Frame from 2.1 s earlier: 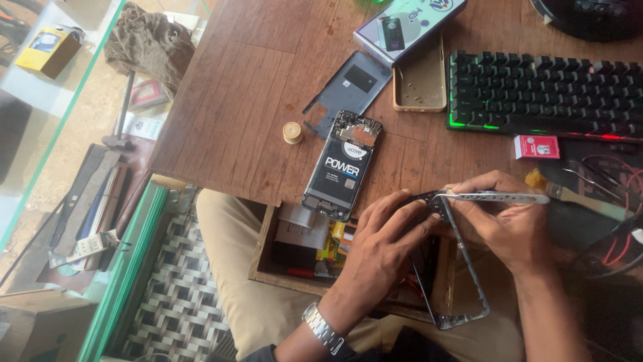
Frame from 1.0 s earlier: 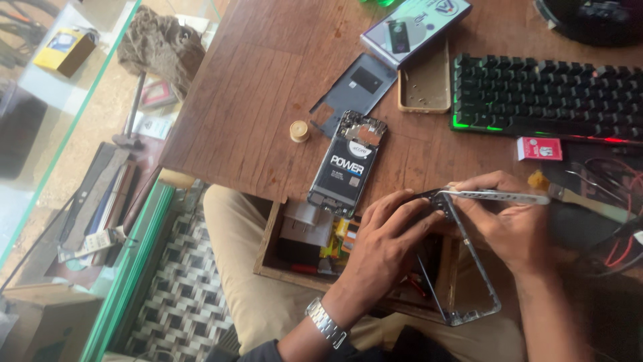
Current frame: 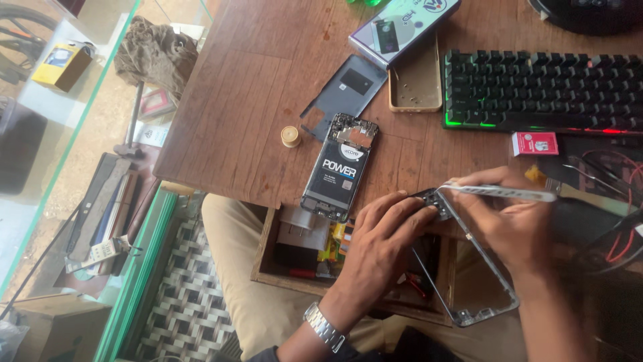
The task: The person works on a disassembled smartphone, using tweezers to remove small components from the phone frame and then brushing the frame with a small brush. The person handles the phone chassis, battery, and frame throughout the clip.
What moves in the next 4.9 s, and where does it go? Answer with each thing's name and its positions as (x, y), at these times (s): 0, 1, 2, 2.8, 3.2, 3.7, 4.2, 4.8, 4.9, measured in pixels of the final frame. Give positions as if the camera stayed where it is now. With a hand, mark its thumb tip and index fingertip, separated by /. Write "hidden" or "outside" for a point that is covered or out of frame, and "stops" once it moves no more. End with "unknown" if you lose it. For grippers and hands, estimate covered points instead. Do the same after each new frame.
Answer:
dark hollow phone frame: (455, 257) (455, 263) (418, 261) stops
curved metal tweezers: (499, 192) (502, 197) (483, 235) (492, 227) (496, 225) (491, 221) (493, 226) (495, 219) (499, 217)
right hand: (458, 190)/(461, 183) (461, 187)/(471, 182) (461, 221)/(459, 211) (466, 220)/(461, 207) (468, 218)/(463, 204) (466, 217)/(462, 202) (466, 221)/(466, 207) (462, 216)/(461, 205) (465, 213)/(465, 202)

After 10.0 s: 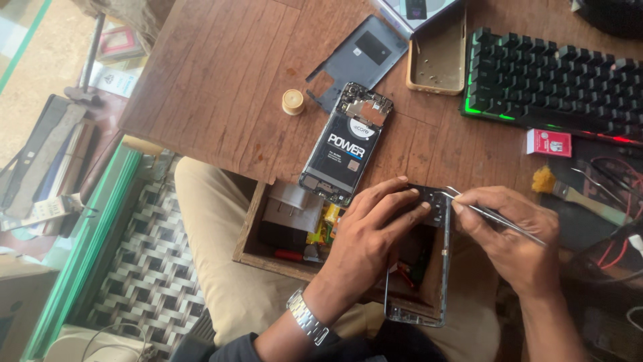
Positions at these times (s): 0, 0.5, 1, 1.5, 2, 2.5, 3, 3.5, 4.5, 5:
dark hollow phone frame: (419, 254) (418, 254) (419, 256) (417, 256) (416, 257) (416, 256) (436, 249) (432, 264) (428, 266) (425, 263)
curved metal tweezers: (496, 217) (495, 219) (497, 219) (500, 218) (495, 218) (502, 218) (498, 213) (492, 202) (473, 230) (472, 225)
right hand: (460, 209)/(460, 197) (460, 212)/(460, 200) (461, 213)/(463, 201) (462, 208)/(464, 197) (460, 210)/(459, 199) (461, 211)/(461, 201) (465, 203)/(469, 191) (458, 197)/(458, 186) (442, 219)/(451, 212) (441, 212)/(451, 210)

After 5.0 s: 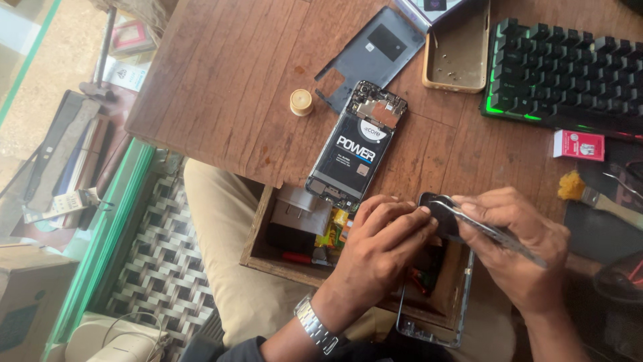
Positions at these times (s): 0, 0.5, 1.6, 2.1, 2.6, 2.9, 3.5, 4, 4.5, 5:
dark hollow phone frame: (438, 269) (439, 271) (440, 272) (455, 277) (454, 272) (456, 273) (456, 273) (455, 273) (454, 273) (462, 252)
curved metal tweezers: (490, 231) (498, 221) (501, 221) (500, 223) (494, 227) (494, 226) (495, 225) (496, 225) (505, 218) (583, 223)
left hand: (423, 245)/(435, 218) (426, 243)/(435, 216) (427, 243)/(436, 217) (435, 247)/(440, 224) (440, 244)/(439, 225) (443, 244)/(439, 225) (441, 245)/(439, 225) (442, 245)/(439, 227) (438, 244)/(439, 224) (437, 226)/(441, 198)
right hand: (457, 216)/(468, 214) (463, 212)/(469, 204) (466, 208)/(475, 204) (461, 208)/(471, 204) (456, 210)/(468, 207) (455, 210)/(467, 206) (457, 210)/(466, 205) (457, 209)/(466, 202) (468, 201)/(474, 202) (535, 196)/(546, 201)

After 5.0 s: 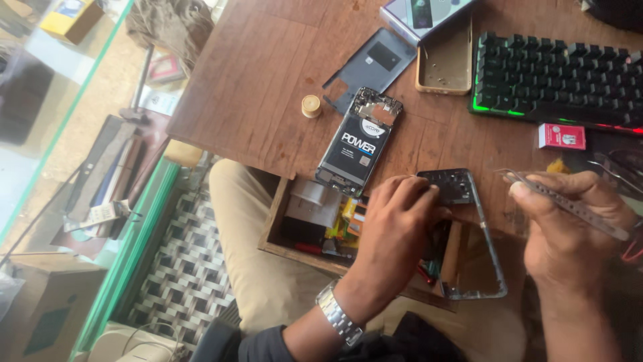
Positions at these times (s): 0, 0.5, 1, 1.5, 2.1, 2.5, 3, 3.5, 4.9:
dark hollow phone frame: (457, 234) (455, 220) (457, 188) (443, 173) (443, 173) (443, 173) (469, 205) (499, 208) (455, 215)
curved metal tweezers: (565, 203) (590, 191) (522, 195) (538, 185) stops
left hand: (436, 215)/(438, 189) (411, 214)/(427, 195) (418, 209)/(411, 162) (419, 222)/(402, 126) (387, 224)/(387, 200) (420, 228)/(418, 224) (414, 209)/(422, 221) (394, 197)/(407, 215) (420, 187)/(403, 186)
right hand: (524, 185)/(534, 188) (546, 166)/(558, 155) (541, 177)/(531, 162) (540, 191)/(540, 163) (529, 248)/outside (463, 241)/(487, 212) (539, 258)/(528, 248) (537, 266)/(544, 263) (621, 213)/outside

